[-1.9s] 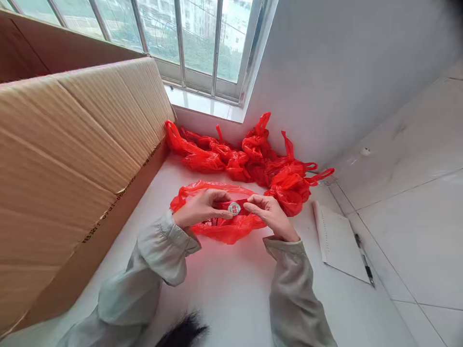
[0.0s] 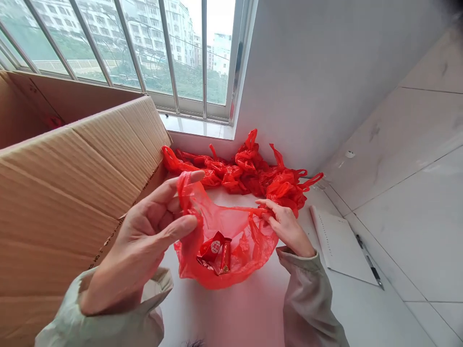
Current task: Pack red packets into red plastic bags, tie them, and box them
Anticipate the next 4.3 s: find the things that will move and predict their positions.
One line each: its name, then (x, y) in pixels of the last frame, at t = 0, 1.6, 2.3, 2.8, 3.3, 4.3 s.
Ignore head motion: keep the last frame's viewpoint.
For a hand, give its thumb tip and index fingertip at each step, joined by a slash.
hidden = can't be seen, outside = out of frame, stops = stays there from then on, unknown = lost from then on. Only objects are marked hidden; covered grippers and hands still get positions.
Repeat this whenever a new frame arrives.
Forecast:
small red packet with round white label: (216, 247) (224, 232) hidden hidden hidden hidden
red plastic bag: (224, 246) (229, 230) (247, 240) (250, 241) (243, 261) (238, 257)
right hand: (267, 214)/(255, 201) (328, 207)/(335, 206) (306, 225)/(312, 226) (267, 255)/(261, 265) (263, 222)/(258, 223) (252, 238)/(233, 238)

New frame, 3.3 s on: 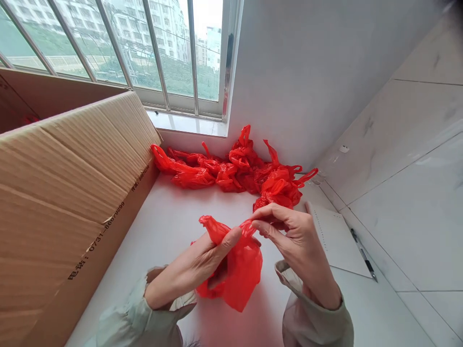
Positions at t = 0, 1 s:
left hand: (244, 232)/(232, 263) (228, 228)/(232, 245)
right hand: (254, 222)/(249, 223) (244, 239)/(224, 240)

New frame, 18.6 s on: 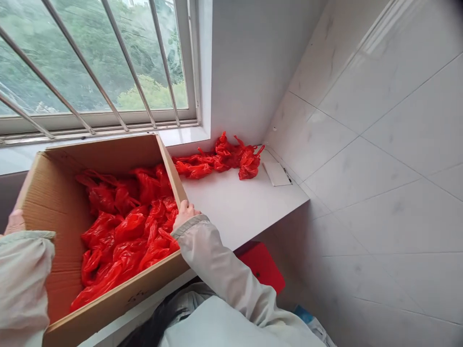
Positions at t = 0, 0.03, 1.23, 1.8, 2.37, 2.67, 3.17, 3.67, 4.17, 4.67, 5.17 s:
large open cardboard box: (105, 231) (103, 230) (110, 234) (127, 232) stops
red plastic bag: (196, 171) (196, 171) (196, 171) (194, 168) (214, 181) (219, 190) (226, 196) (237, 201) stops
right hand: (179, 220)/(183, 208) (179, 220)/(183, 208) (171, 226)/(179, 213) (199, 180)/(192, 175) (225, 198)/(217, 198) (231, 202)/(225, 193) (237, 201)/(233, 200) (242, 195)/(236, 193) (237, 194)/(233, 194) (243, 189)/(240, 185) (243, 183)/(242, 184)

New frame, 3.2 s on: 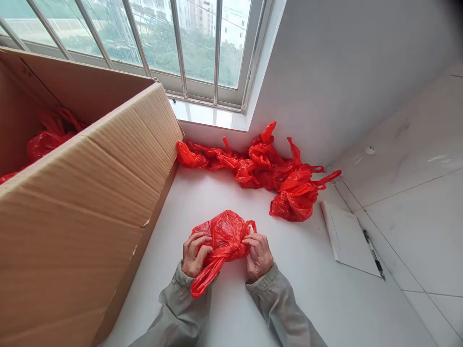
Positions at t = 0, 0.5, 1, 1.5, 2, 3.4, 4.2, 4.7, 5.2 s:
red plastic bag: (224, 239) (244, 266) (246, 254) (247, 254) (246, 261) (249, 285) (260, 230) (264, 233) (247, 230)
left hand: (213, 253)/(213, 254) (222, 269)/(227, 262) (235, 243)/(229, 241) (217, 227)/(211, 222) (207, 262)/(210, 260) (214, 271)/(209, 271) (228, 250)/(227, 213) (227, 234)/(233, 228) (209, 223)/(215, 228)
right hand: (250, 249)/(242, 243) (264, 241)/(254, 232) (255, 235)/(249, 231) (271, 232)/(269, 220) (276, 221)/(273, 219) (267, 263)/(257, 248) (270, 236)/(267, 208) (250, 226)/(238, 224) (250, 236)/(237, 221)

